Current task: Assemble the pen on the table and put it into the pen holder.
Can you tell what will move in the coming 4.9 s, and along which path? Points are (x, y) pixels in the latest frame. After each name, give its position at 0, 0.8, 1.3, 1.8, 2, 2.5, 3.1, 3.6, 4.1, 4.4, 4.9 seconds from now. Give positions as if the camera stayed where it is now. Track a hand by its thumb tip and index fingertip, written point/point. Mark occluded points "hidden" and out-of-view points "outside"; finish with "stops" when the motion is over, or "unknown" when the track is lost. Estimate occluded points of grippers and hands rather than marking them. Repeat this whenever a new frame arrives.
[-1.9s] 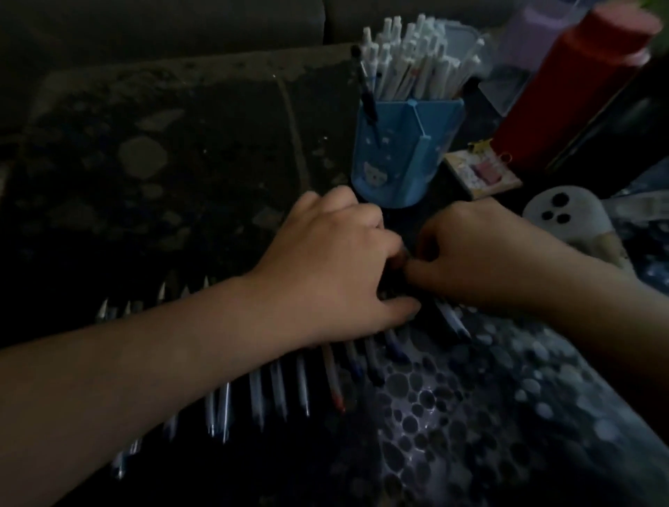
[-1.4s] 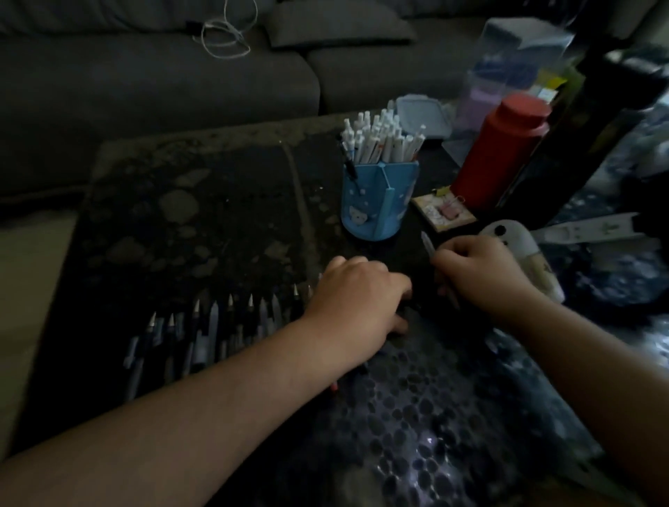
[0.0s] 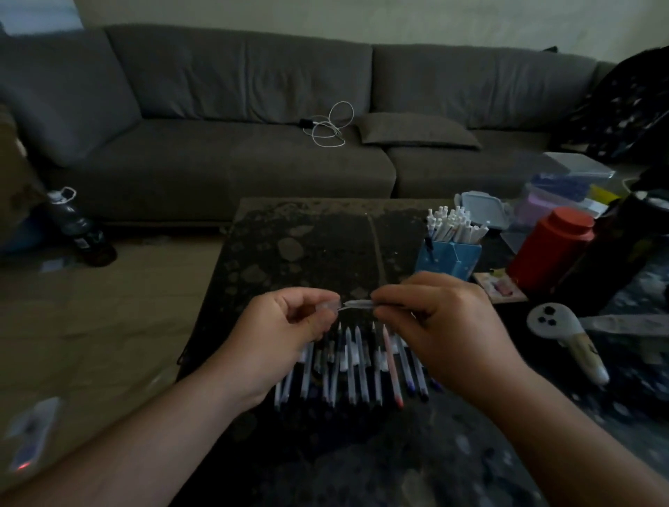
clear gel pen: (376, 305) (398, 303) (411, 295) (411, 281) (399, 293) (518, 211) hidden hidden hidden hidden hidden
clear pen with blue end: (430, 374) (430, 374) (430, 374) (430, 374) (430, 374) (430, 374) (430, 374) (425, 341) (448, 334) (458, 333) (471, 274)
clear pen cap: (328, 306) (347, 301) (377, 287) (387, 273) (384, 286) (560, 187) hidden hidden hidden hidden hidden
clear pen cap: hidden (421, 355) (421, 355) (421, 355) (421, 355) (421, 355) (421, 355) (421, 355) (417, 324) (413, 303) (407, 260)
left hand: (331, 311)/(338, 299) (351, 307)/(358, 296) (368, 287)/(371, 278) (373, 267)/(380, 263) (372, 282)/(379, 274) (426, 308)/(443, 297) (415, 340)/(429, 340) (424, 354)/(417, 332) (452, 371)/(438, 348) (447, 367)/(438, 363) (407, 264)/(413, 258)
right hand: (382, 308)/(372, 292) (402, 306)/(388, 293) (413, 300)/(405, 286) (414, 283)/(407, 269) (397, 298)/(389, 288) (529, 202)/(532, 193) (489, 256)/(488, 235) (434, 377)/(438, 348) (456, 357)/(456, 332) (463, 350)/(467, 351) (474, 279)/(470, 275)

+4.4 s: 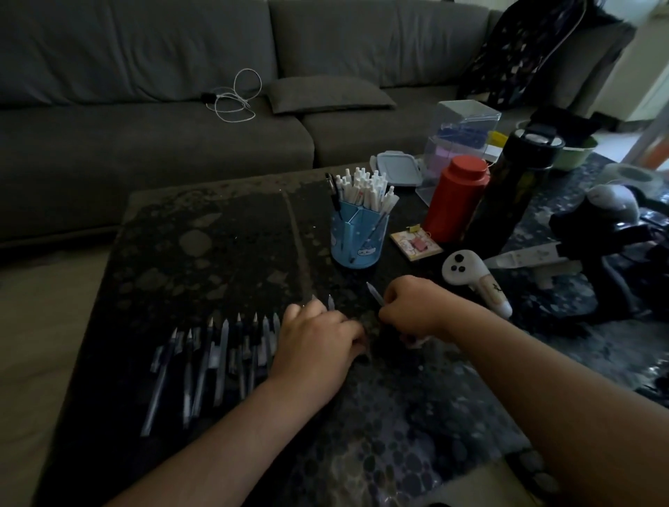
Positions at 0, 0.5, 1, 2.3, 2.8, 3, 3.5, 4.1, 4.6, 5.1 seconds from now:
clear pen with blue end: (378, 297) (367, 237) (326, 233) (272, 247) (312, 243) (398, 170) hidden hidden hidden hidden
clear pen with black end: (331, 304) (331, 304) (331, 304) (331, 304) (331, 304) (331, 304) (331, 304) (331, 331) (379, 323) (368, 278)
clear pen cap: (315, 279) (292, 236) (276, 238) (257, 245) (299, 213) (414, 149) hidden hidden hidden hidden
left hand: (366, 335)/(359, 333) (296, 240)/(300, 231) (279, 243)/(283, 226) (244, 237)/(248, 236) (268, 247)/(256, 218) (313, 298)/(323, 282) (323, 338)/(334, 328) (327, 309)/(334, 287) (339, 310)/(334, 292) (342, 325)/(357, 314)
right hand: (383, 314)/(388, 314) (371, 242)/(367, 239) (337, 233)/(334, 222) (288, 248)/(277, 240) (309, 241)/(291, 193) (398, 165)/(416, 132) (363, 211)/(358, 184) (326, 322)/(349, 327) (361, 324)/(378, 316) (366, 288)/(369, 299)

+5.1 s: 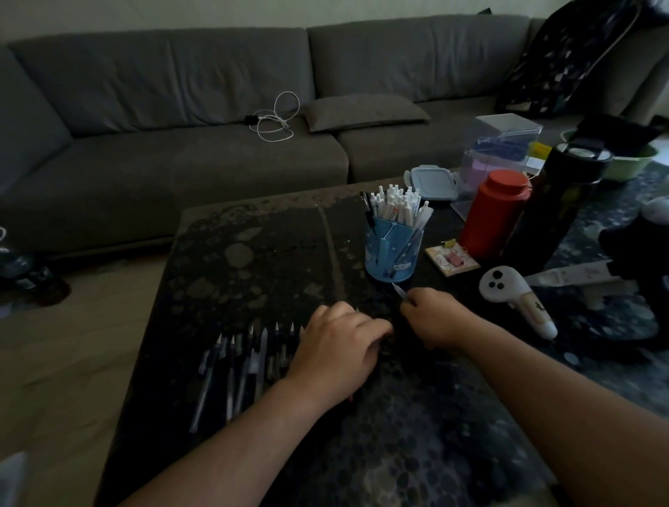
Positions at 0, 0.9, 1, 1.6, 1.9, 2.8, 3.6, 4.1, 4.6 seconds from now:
clear pen with black end: (403, 295) (312, 298) (309, 299) (325, 277) (333, 261) (424, 205) hidden hidden hidden
clear pen with blue end: (355, 356) (355, 356) (355, 356) (355, 356) (355, 356) (355, 356) (355, 356) (374, 339) (381, 340)
clear pen cap: hidden (281, 297) (283, 298) (306, 276) (317, 254) (441, 194) hidden hidden hidden
left hand: (376, 338)/(391, 329) (271, 306)/(280, 293) (274, 306)/(280, 294) (291, 270)/(298, 265) (306, 249)/(308, 242) (354, 322)/(371, 319) (319, 326)/(334, 323) (362, 340)/(353, 321) (357, 356)/(366, 328)
right hand: (400, 303)/(403, 314) (316, 294)/(316, 294) (314, 295)/(314, 293) (325, 277)/(333, 271) (330, 261)/(337, 263) (421, 206)/(442, 173) (360, 323)/(375, 321) (368, 345)/(389, 342) (374, 330)/(394, 350)

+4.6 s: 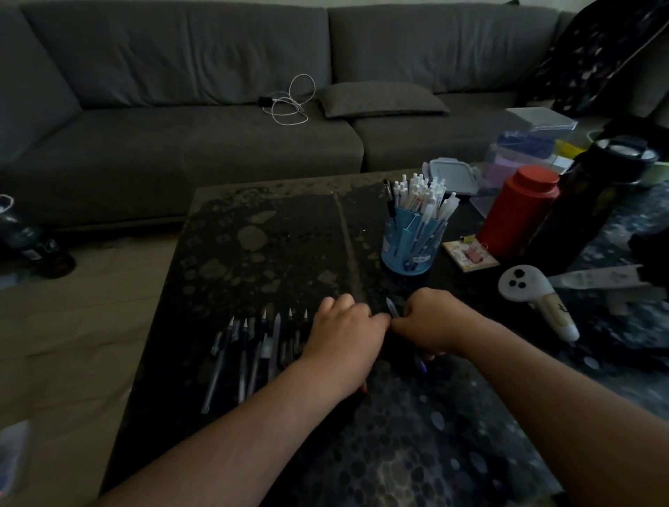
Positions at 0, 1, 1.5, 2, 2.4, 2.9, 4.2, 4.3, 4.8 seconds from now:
clear pen with blue end: (403, 332) (372, 257) (363, 255) (356, 259) (344, 270) (417, 246) hidden hidden hidden
red gel pen: (364, 387) (364, 387) (364, 387) (364, 387) (364, 387) (364, 387) (364, 387) (364, 387) (391, 337)
clear pen cap: hidden (306, 273) (309, 256) (323, 260) (322, 267) (411, 198) hidden hidden hidden
left hand: (373, 346)/(382, 320) (297, 277)/(306, 267) (298, 258)/(308, 247) (309, 257)/(318, 248) (306, 262)/(315, 254) (354, 280)/(347, 244) (334, 324)/(344, 308) (332, 327)/(342, 312) (370, 349)/(361, 338)
right hand: (391, 321)/(411, 343) (376, 266)/(384, 261) (372, 262)/(381, 251) (366, 262)/(368, 252) (343, 269)/(341, 262) (402, 225)/(399, 212) (383, 316)/(385, 309) (355, 345)/(370, 338) (381, 347)/(385, 321)

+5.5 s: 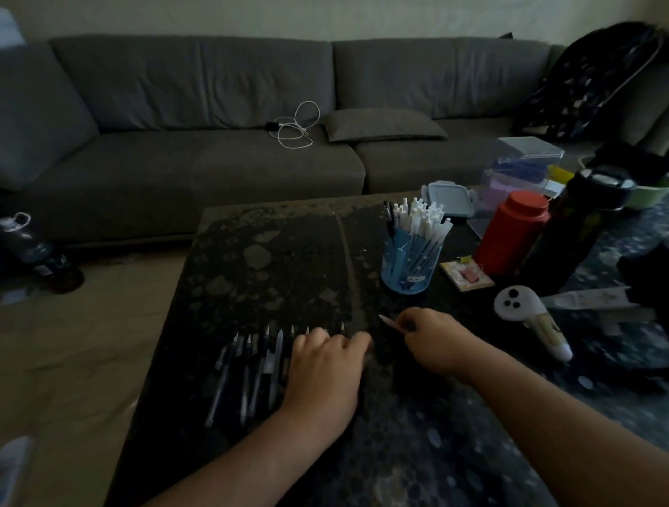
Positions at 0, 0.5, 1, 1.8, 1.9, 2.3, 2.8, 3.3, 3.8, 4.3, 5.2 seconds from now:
red gel pen: (395, 325) (388, 292) (343, 285) (326, 285) (325, 283) (386, 258) (417, 239) hidden hidden hidden hidden
pen with black grip: (343, 369) (343, 369) (343, 369) (343, 369) (343, 369) (343, 369) (343, 369) (343, 369) (347, 367) (373, 369) (350, 295)
clear pen cap: hidden (297, 284) (303, 294) (305, 282) (307, 279) (390, 217) hidden hidden hidden hidden hidden
left hand: (359, 349)/(369, 337) (295, 282)/(307, 278) (298, 297)/(307, 286) (294, 270)/(303, 266) (295, 268)/(304, 262) (324, 262)/(325, 243) (343, 330)/(355, 328) (313, 320)/(335, 315) (327, 335)/(336, 319) (352, 357)/(351, 329) (300, 295)/(308, 282)
right hand: (406, 332)/(393, 324) (393, 292)/(382, 287) (354, 284)/(348, 271) (335, 283)/(328, 278) (330, 283)/(324, 280) (381, 243)/(389, 194) (418, 228)/(419, 222) (414, 256)/(407, 231) (342, 374)/(351, 345) (359, 358)/(366, 336) (365, 290)/(344, 279)

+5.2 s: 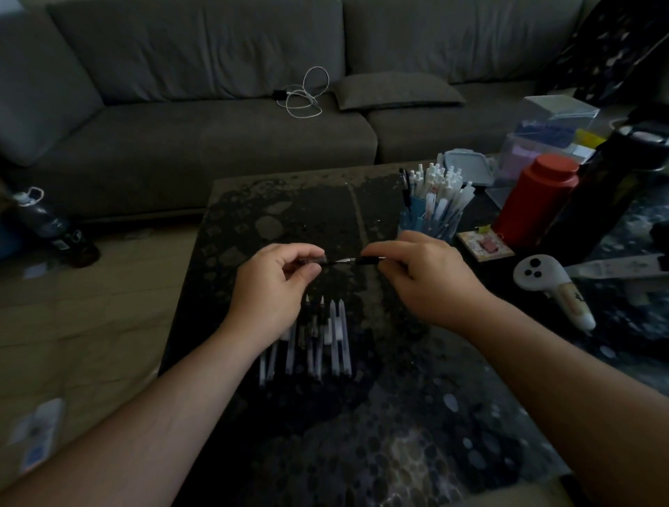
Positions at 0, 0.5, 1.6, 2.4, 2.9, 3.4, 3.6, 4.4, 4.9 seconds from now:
pen with black grip: (370, 259) (362, 263) (367, 247) (462, 133) (443, 152) (436, 152) (446, 154) (407, 182) hidden
dark pen cap: (319, 261) (331, 264) (355, 244) (481, 122) (457, 137) (448, 139) (457, 144) (411, 172) hidden
left hand: (316, 264)/(324, 250) (330, 270)/(339, 253) (346, 232)/(349, 212) (353, 269)/(360, 261) (348, 271)/(357, 262) (354, 271)/(364, 263) (359, 273)/(369, 267) (355, 277)/(366, 267) (358, 277)/(368, 272)
right hand: (383, 258)/(360, 247) (376, 260)/(352, 247) (360, 259)/(349, 239) (457, 142)/(487, 100) (443, 152)/(458, 120) (439, 154)/(442, 130) (447, 159)/(448, 135) (418, 180)/(414, 169) (405, 262)/(398, 217)

